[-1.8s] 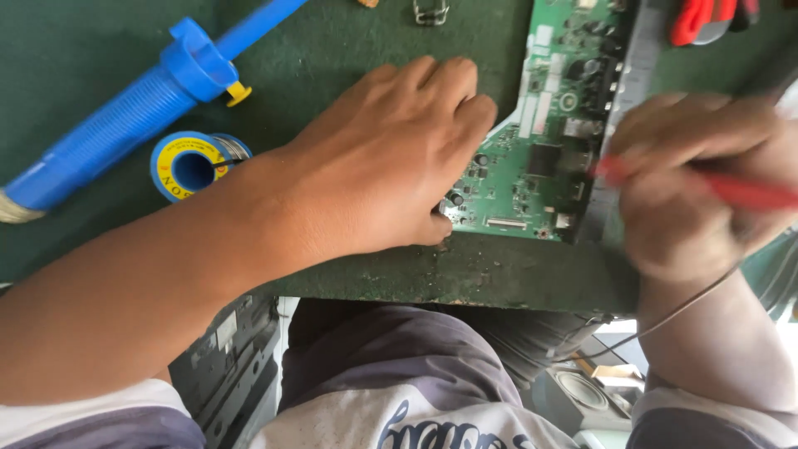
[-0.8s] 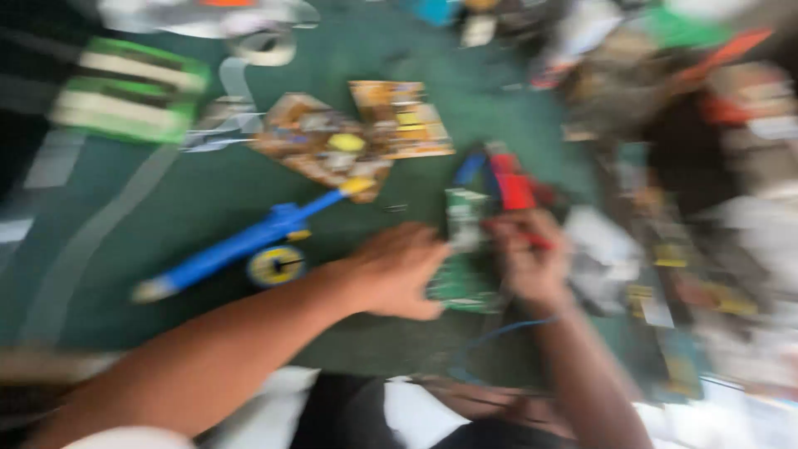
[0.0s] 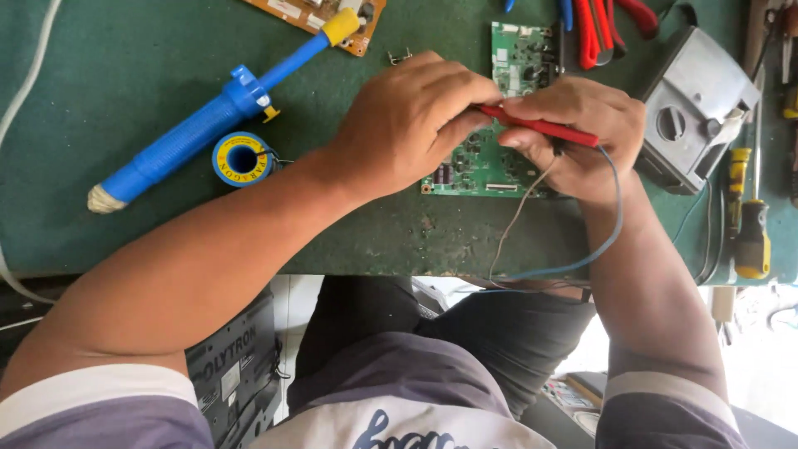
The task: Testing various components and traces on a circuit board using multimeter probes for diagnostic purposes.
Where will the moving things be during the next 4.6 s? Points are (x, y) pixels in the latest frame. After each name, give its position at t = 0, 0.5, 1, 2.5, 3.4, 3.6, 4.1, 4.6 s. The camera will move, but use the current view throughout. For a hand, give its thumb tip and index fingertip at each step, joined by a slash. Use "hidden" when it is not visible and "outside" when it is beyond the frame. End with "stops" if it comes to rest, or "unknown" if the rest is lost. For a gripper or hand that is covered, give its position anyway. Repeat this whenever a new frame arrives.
red multimeter probe: (539, 126) (519, 111) (457, 73) (451, 102) (442, 110) (442, 112) (456, 104) (466, 136)
black multimeter probe: hidden hidden (572, 115) (527, 158) (537, 158) (538, 160) (545, 140) (540, 142)
left hand: (491, 116)/(493, 99) (491, 117)/(497, 95) (479, 101)/(477, 100) (459, 129)/(449, 121) (459, 136)/(454, 133) (459, 137)/(453, 136) (467, 128)/(468, 116) (471, 145)/(473, 139)
right hand: (504, 142)/(511, 107) (520, 144)/(533, 103) (675, 87)/(552, 106) (494, 163)/(494, 158) (510, 160)/(512, 163) (513, 162)/(515, 162) (508, 149)/(508, 138) (511, 145)/(503, 141)

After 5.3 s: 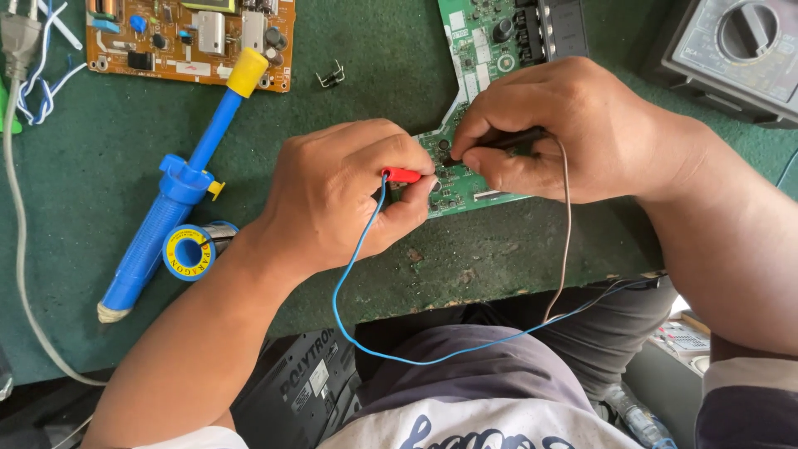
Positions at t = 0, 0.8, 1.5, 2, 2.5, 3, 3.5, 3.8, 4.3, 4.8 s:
red multimeter probe: (403, 176) (408, 186) (403, 180) (402, 155) (405, 154) (406, 148) (394, 152) (394, 151) (407, 180) (409, 192)
black multimeter probe: (501, 141) (502, 144) (507, 127) (523, 145) (516, 147) (519, 152) (506, 144) (511, 141) (531, 105) (513, 116)
left hand: (414, 169)/(420, 175) (432, 170)/(429, 179) (408, 171)/(409, 184) (427, 159)/(419, 149) (431, 162)/(421, 149) (429, 158)/(422, 149) (426, 162)/(421, 153) (427, 160)/(421, 154) (418, 164)/(419, 180) (420, 161)/(424, 182)
right hand: (475, 153)/(460, 158) (475, 154)/(465, 156) (465, 142)/(458, 140) (477, 156)/(479, 159) (476, 155)/(472, 161) (487, 154)/(477, 165) (476, 153)/(473, 158) (472, 154)/(469, 154) (484, 117)/(487, 117) (470, 133)/(474, 131)

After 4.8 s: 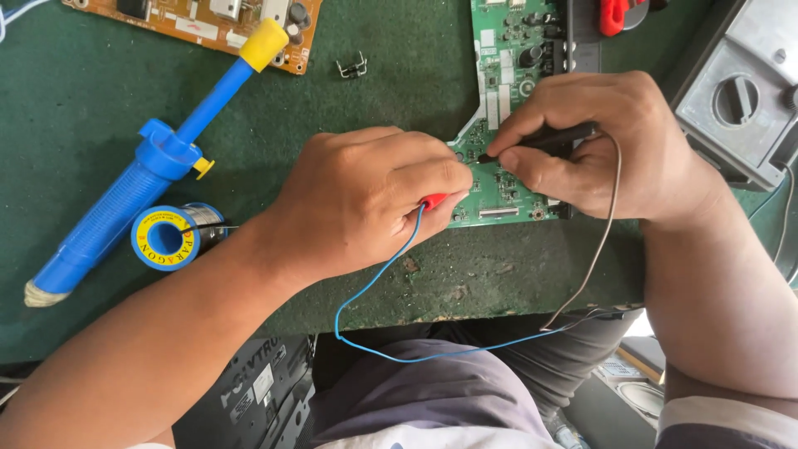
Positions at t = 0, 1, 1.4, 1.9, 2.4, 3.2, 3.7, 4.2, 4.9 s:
red multimeter probe: (433, 201) (429, 205) (429, 206) (429, 209) (428, 210) (435, 168) (408, 118) stops
black multimeter probe: (542, 141) (542, 146) (545, 147) (548, 145) (551, 146) (654, 65) (611, 95) (595, 116) (571, 113)
green circuit board: (517, 118) (517, 118) (517, 118) (517, 118) (517, 118) (517, 118) (517, 118) (517, 118) (485, 141)
left hand: (446, 171)/(452, 193) (457, 180)/(465, 196) (458, 180)/(466, 196) (465, 183)/(472, 193) (468, 188)/(473, 195) (464, 169)/(462, 168) (436, 134)/(437, 125) (439, 139)/(430, 133) (434, 138)/(426, 132)
right hand: (497, 151)/(500, 150) (503, 155)/(498, 158) (504, 156)/(497, 162) (511, 155)/(503, 164) (508, 156)/(503, 163) (606, 60)/(597, 43) (548, 97)/(545, 88) (536, 115)/(534, 119) (522, 122)/(520, 111)

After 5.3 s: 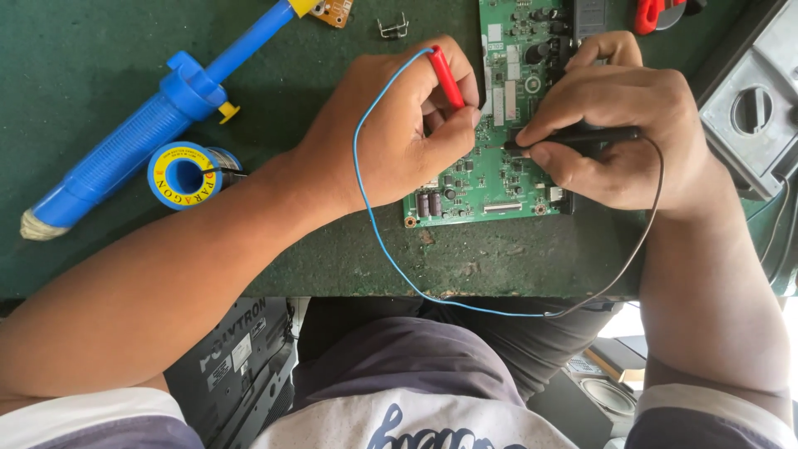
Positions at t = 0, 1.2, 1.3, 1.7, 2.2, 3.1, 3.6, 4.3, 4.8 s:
red multimeter probe: (448, 82) (452, 107) (451, 107) (451, 111) (448, 89) stops
left hand: (464, 118)/(462, 111) (478, 132)/(470, 134) (480, 134)/(470, 136) (480, 139)/(476, 132) (472, 125)/(465, 116) (472, 125)/(465, 119) (471, 132)/(467, 122) (469, 125)/(462, 119) (471, 125)/(463, 120)
right hand: (527, 148)/(526, 141) (532, 167)/(525, 150) (533, 166)/(529, 149) (533, 165)/(527, 150) (515, 151)/(519, 141) (514, 154)/(518, 140) (520, 150)/(518, 145) (514, 156)/(521, 141) (516, 157)/(517, 144)

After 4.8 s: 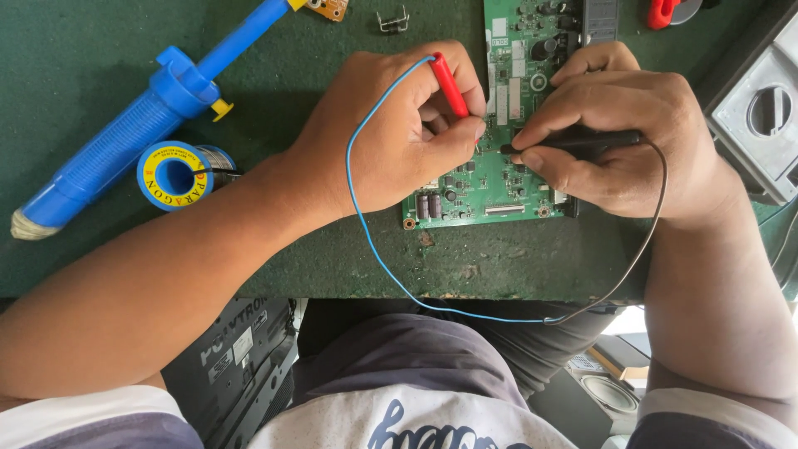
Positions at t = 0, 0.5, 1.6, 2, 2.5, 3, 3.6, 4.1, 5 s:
red multimeter probe: (450, 90) (451, 91) (452, 94) (453, 94) (443, 102) (446, 103) (455, 98) (454, 96) (477, 124)
black multimeter probe: (576, 142) (576, 143) (577, 144) (576, 144) (574, 146) (576, 149) (647, 116) (655, 108) (657, 99)
left hand: (475, 125)/(467, 119) (475, 126)/(468, 117) (475, 132)/(468, 123) (475, 132)/(468, 123) (469, 139)/(466, 132) (471, 141)/(467, 129) (477, 136)/(474, 126) (481, 137)/(475, 125) (512, 147)/(501, 139)
right hand: (521, 158)/(523, 144) (521, 159)/(524, 142) (521, 160)/(523, 146) (522, 160)/(523, 146) (522, 158)/(523, 153) (525, 165)/(522, 153) (574, 113)/(583, 107) (583, 103)/(587, 97) (591, 92)/(599, 87)

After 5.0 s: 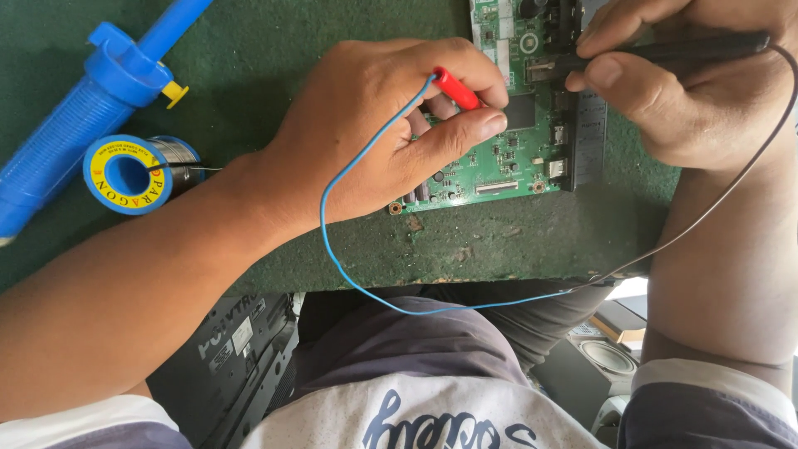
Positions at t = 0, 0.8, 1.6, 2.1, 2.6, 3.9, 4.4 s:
red multimeter probe: (460, 94) (458, 87) (477, 131) (490, 142) (510, 148) (471, 160) (473, 161)
black multimeter probe: (661, 54) (656, 57) (665, 51) (709, 29) (636, 253) (599, 212) (598, 210)
left hand: (501, 118)/(488, 109) (497, 118)/(485, 97) (512, 185)/(524, 116) (465, 212)/(529, 111) (495, 175)/(548, 113) (488, 169)/(499, 161) (491, 172)/(502, 161)
right hand: (587, 50)/(596, 44) (585, 59)/(592, 47) (587, 36)/(588, 44) (651, 12)/outside (601, 235)/(609, 226) (563, 190)/(560, 184) (562, 189)/(561, 184)

